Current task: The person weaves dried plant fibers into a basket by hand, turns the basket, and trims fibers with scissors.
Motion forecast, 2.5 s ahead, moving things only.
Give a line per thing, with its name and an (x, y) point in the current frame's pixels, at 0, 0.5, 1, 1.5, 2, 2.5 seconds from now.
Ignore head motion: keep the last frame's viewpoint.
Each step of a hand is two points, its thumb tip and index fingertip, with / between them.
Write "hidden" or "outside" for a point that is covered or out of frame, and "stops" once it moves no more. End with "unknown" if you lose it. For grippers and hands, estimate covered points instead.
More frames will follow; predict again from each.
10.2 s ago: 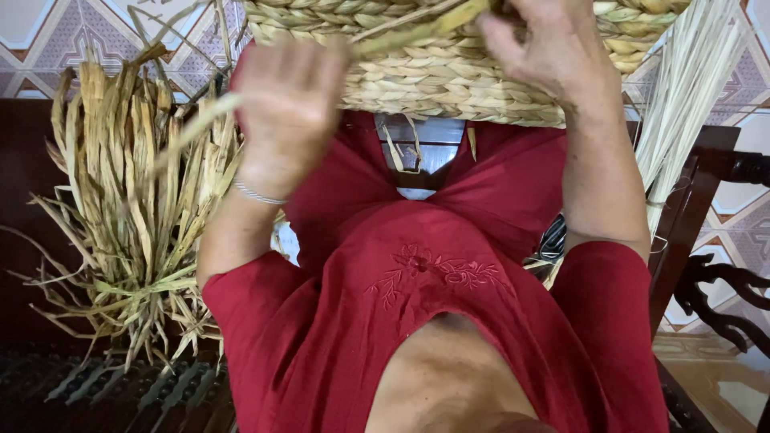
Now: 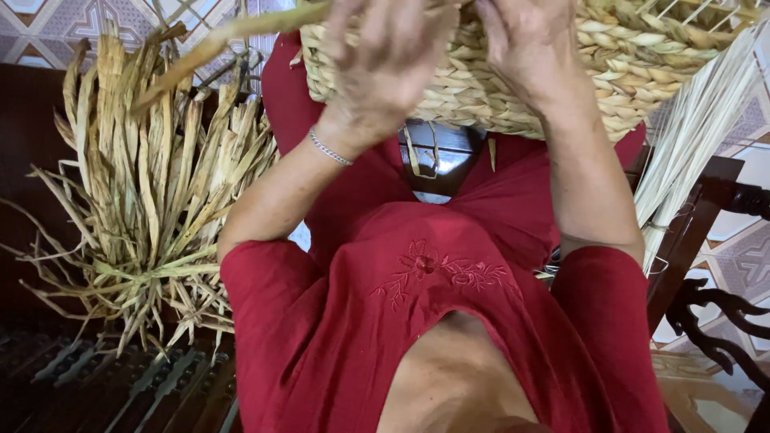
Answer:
dried plant fiber strand: (277, 23) (310, 32) (338, 39) (278, 40) (438, 21) (278, 64)

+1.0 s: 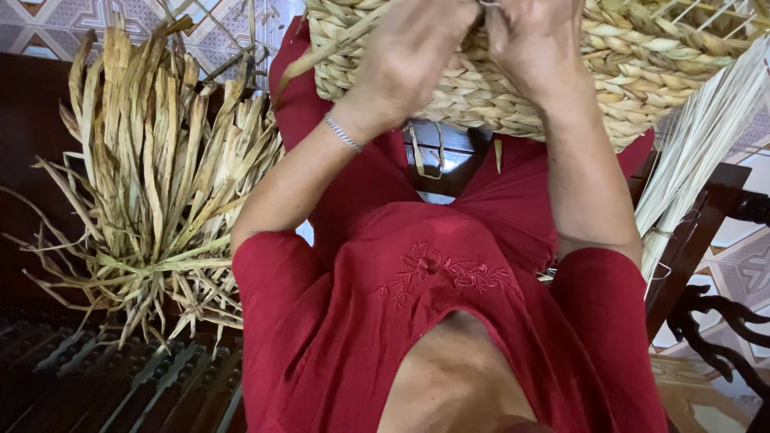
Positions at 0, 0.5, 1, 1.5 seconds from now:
dried plant fiber strand: (349, 36) (288, 35) (449, 21) (288, 59)
left hand: (448, 40)/(469, 10) (381, 10)/outside (426, 49)/(421, 51) (396, 10)/outside
right hand: (497, 3)/(488, 0) (489, 5)/outside outside (478, 8)/(477, 4)

